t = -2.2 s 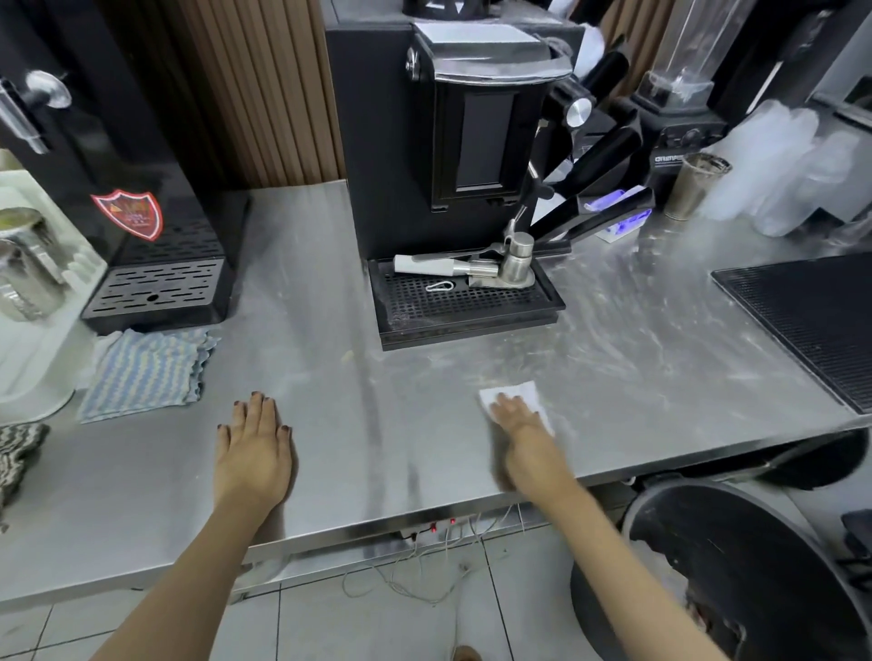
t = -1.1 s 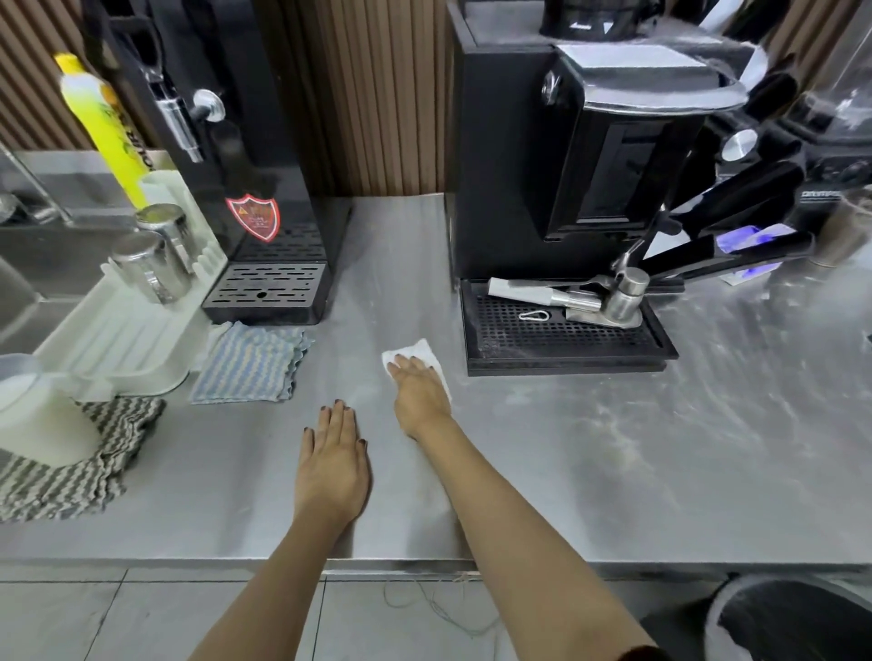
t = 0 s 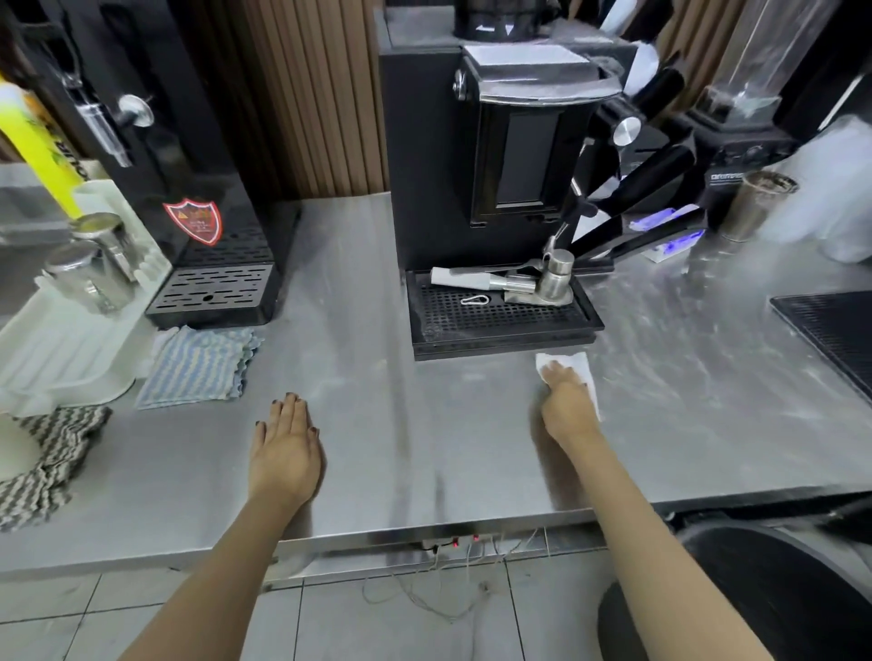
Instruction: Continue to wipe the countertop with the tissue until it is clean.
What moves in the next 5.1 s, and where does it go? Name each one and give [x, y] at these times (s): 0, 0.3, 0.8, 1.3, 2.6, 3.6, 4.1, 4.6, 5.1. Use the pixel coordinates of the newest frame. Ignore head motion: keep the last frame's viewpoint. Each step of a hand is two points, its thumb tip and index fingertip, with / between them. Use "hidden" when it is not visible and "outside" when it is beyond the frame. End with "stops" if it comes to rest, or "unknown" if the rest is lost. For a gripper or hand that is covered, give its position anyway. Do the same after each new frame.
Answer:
white tissue: [568, 375] [469, 421] [552, 436] [518, 429] [491, 382] [593, 426] [685, 427] [694, 395] [650, 357]
left hand: [304, 428]/[294, 399] [402, 401]/[400, 384] [442, 408]/[431, 375] [441, 407]/[430, 373] [432, 405]/[417, 373] [435, 405]/[418, 374] [458, 408]/[456, 382] [543, 387]/[525, 358] [534, 385]/[517, 357]
right hand: [561, 380]/[550, 372] [479, 456]/[444, 414] [561, 479]/[524, 433] [529, 469]/[490, 423] [492, 408]/[463, 376] [593, 457]/[573, 412] [679, 446]/[660, 404] [685, 415]/[667, 375] [648, 382]/[627, 343]

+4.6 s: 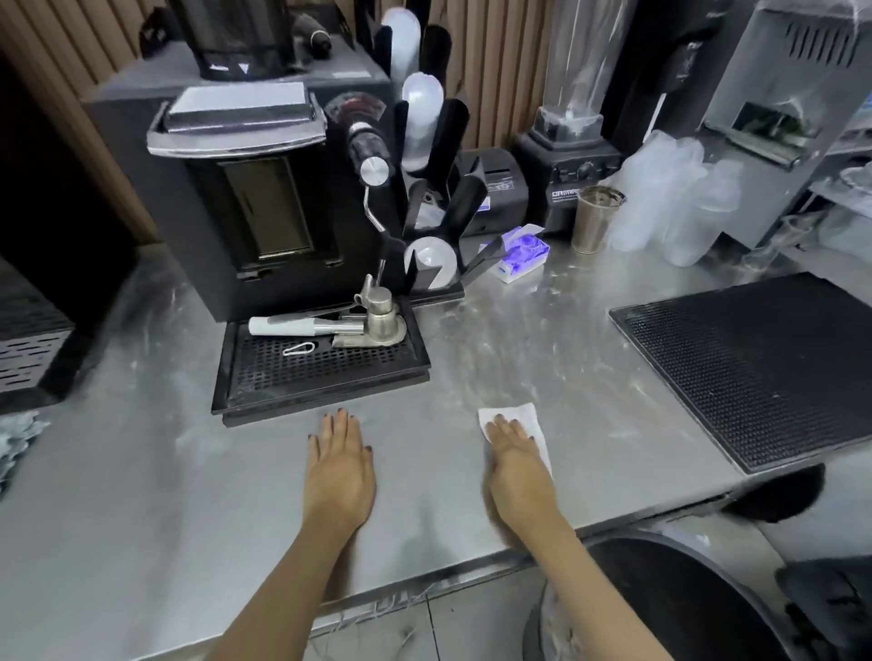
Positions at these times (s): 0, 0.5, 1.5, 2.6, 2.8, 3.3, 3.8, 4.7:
white tissue: [515, 428] [481, 390] [430, 410] [540, 444] [538, 443] [558, 369] [488, 289] [439, 334]
left hand: [360, 441]/[347, 409] [353, 440]/[339, 409] [354, 440]/[339, 408] [353, 442]/[340, 410] [352, 442]/[340, 412] [455, 406]/[434, 378] [455, 410]/[430, 380] [448, 413]/[429, 392]
right hand: [507, 452]/[491, 409] [479, 417]/[460, 376] [433, 440]/[402, 403] [547, 479]/[515, 435] [564, 485]/[521, 429] [584, 413]/[552, 366] [493, 309]/[471, 302] [461, 353]/[426, 351]

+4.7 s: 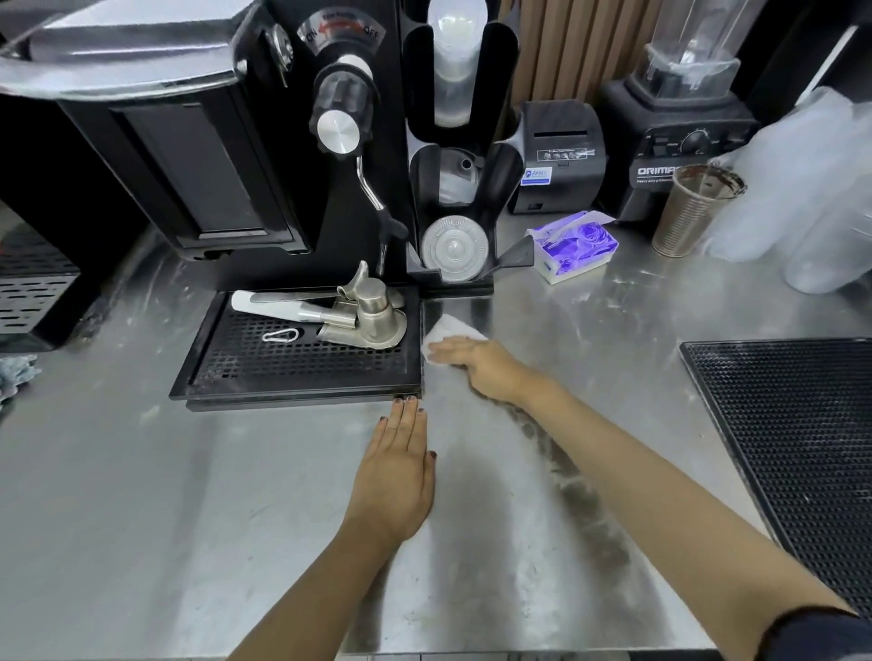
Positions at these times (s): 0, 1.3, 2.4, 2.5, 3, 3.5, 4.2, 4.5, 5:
white tissue: [451, 338] [563, 357] [593, 369] [626, 318] [629, 270] [607, 277] [701, 273] [680, 317] [648, 369]
left hand: [429, 448]/[419, 411] [429, 455]/[420, 398] [513, 374]/[500, 337] [514, 376]/[500, 337] [512, 373]/[500, 336] [512, 374]/[499, 337] [513, 375]/[500, 336] [508, 374]/[500, 336] [507, 369]/[502, 334]
right hand: [473, 365]/[432, 356] [589, 374]/[561, 350] [617, 395]/[574, 370] [652, 355]/[619, 319] [618, 293]/[594, 278] [646, 310]/[609, 285] [708, 297]/[699, 290] [664, 336]/[653, 326] [641, 390]/[618, 360]

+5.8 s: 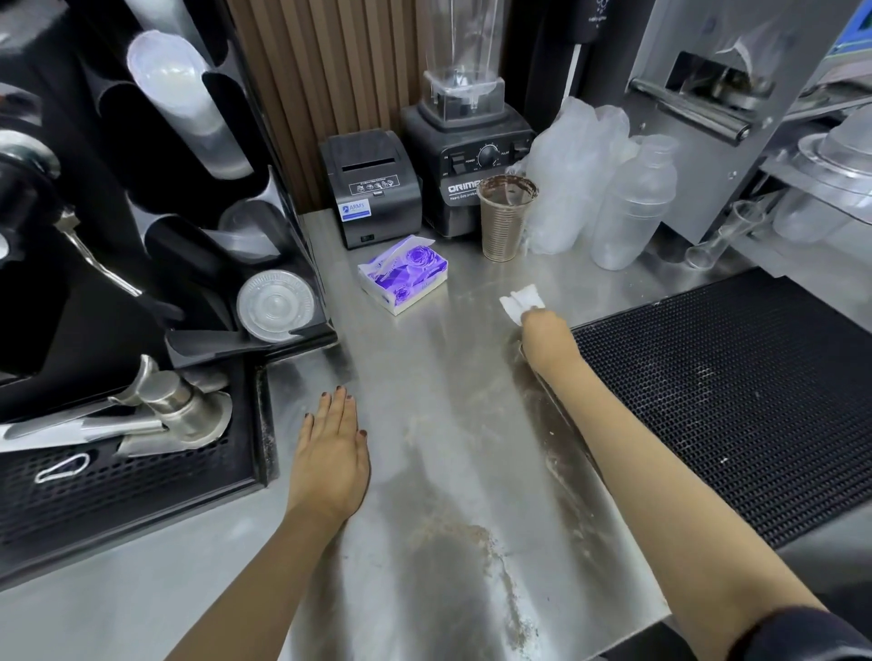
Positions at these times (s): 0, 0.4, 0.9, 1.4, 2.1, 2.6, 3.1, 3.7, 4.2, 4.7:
white tissue: [522, 304] [495, 342] [492, 327] [492, 443] [455, 422] [430, 358] [428, 347] [483, 386] [463, 503] [443, 369]
left hand: [356, 424]/[347, 386] [356, 425]/[347, 385] [357, 425]/[347, 387] [356, 424]/[346, 385] [356, 424]/[346, 384] [355, 426]/[346, 388] [355, 424]/[345, 385] [323, 505]/[323, 462] [334, 528]/[315, 475] [330, 540]/[320, 477]
right hand: [536, 332]/[521, 314] [519, 369]/[504, 361] [531, 351]/[501, 329] [523, 458]/[492, 428] [501, 432]/[469, 425] [464, 377]/[435, 369] [459, 364]/[431, 355] [521, 431]/[492, 399] [506, 507]/[467, 488] [472, 386]/[445, 368]

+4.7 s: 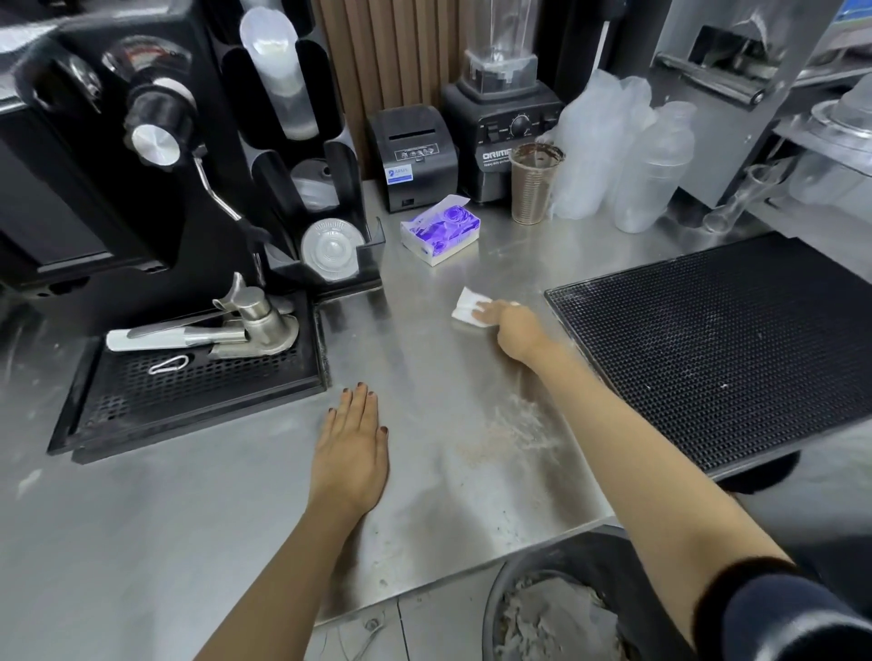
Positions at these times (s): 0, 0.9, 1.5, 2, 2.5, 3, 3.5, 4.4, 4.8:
white tissue: [474, 307] [555, 345] [508, 331] [540, 432] [570, 425] [569, 428] [571, 428] [484, 429] [422, 410]
left hand: [381, 425]/[370, 383] [377, 419]/[367, 381] [376, 420]/[367, 383] [376, 419]/[367, 383] [375, 419]/[368, 383] [374, 419]/[367, 383] [374, 418]/[367, 382] [328, 426]/[329, 388] [342, 430]/[348, 389]
right hand: [500, 320]/[476, 308] [566, 381]/[558, 364] [536, 356]/[498, 335] [577, 441]/[544, 416] [603, 458]/[560, 422] [610, 455]/[565, 425] [603, 452]/[575, 421] [488, 464]/[488, 414] [421, 440]/[420, 402]

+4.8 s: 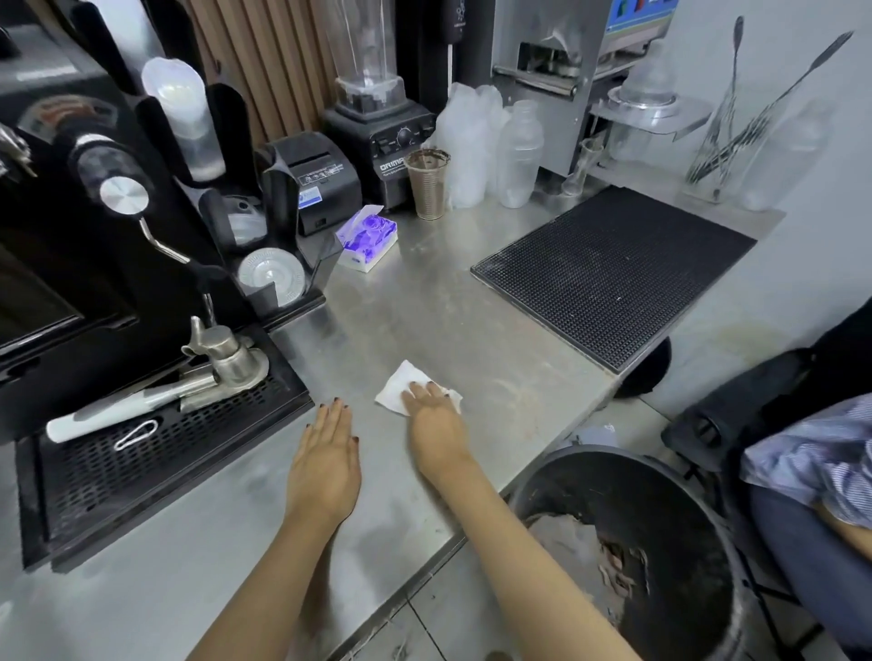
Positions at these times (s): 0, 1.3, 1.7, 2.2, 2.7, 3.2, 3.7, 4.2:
white tissue: [411, 390] [429, 473] [406, 479] [506, 361] [444, 407] [533, 394] [595, 395] [493, 341]
left hand: [347, 431]/[339, 395] [346, 430]/[339, 397] [346, 430]/[339, 395] [344, 431]/[340, 397] [345, 432]/[341, 398] [345, 431]/[340, 398] [435, 411]/[426, 375] [426, 407]/[414, 374]
right hand: [421, 414]/[407, 385] [449, 507]/[419, 456] [418, 507]/[396, 471] [508, 398]/[497, 360] [449, 434]/[427, 402] [546, 434]/[523, 385] [603, 428]/[593, 383] [490, 368]/[480, 338]

